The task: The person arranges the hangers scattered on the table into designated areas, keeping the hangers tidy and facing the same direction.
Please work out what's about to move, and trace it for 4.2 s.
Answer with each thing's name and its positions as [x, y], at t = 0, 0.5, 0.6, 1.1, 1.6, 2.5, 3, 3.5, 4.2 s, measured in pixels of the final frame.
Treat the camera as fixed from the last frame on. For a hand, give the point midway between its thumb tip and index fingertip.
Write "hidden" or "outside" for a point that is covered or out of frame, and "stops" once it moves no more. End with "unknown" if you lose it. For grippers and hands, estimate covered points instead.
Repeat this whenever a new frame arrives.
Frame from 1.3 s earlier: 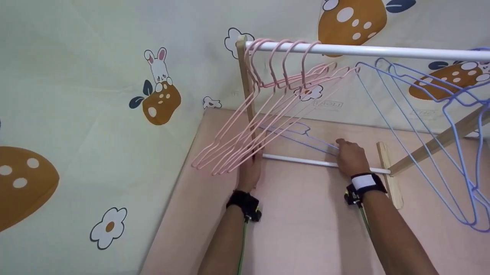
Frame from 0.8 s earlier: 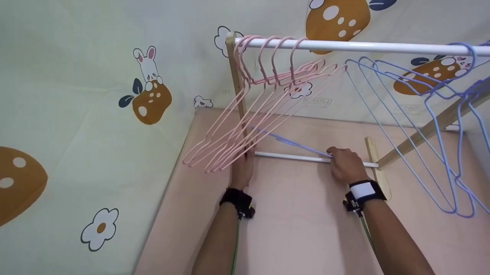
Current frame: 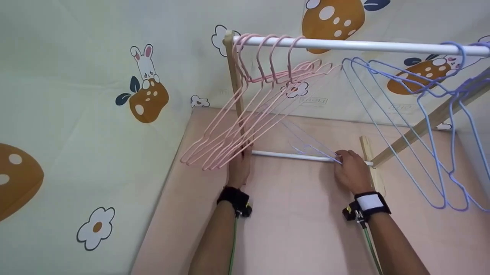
blue wire hanger: [306, 141] [333, 143] [340, 145] [366, 135] [377, 130] [392, 100] [387, 95] [378, 97] hidden
right hand: [335, 158] [351, 179] [354, 183] [361, 188] [362, 182] [376, 156] [373, 146] [366, 146] unknown

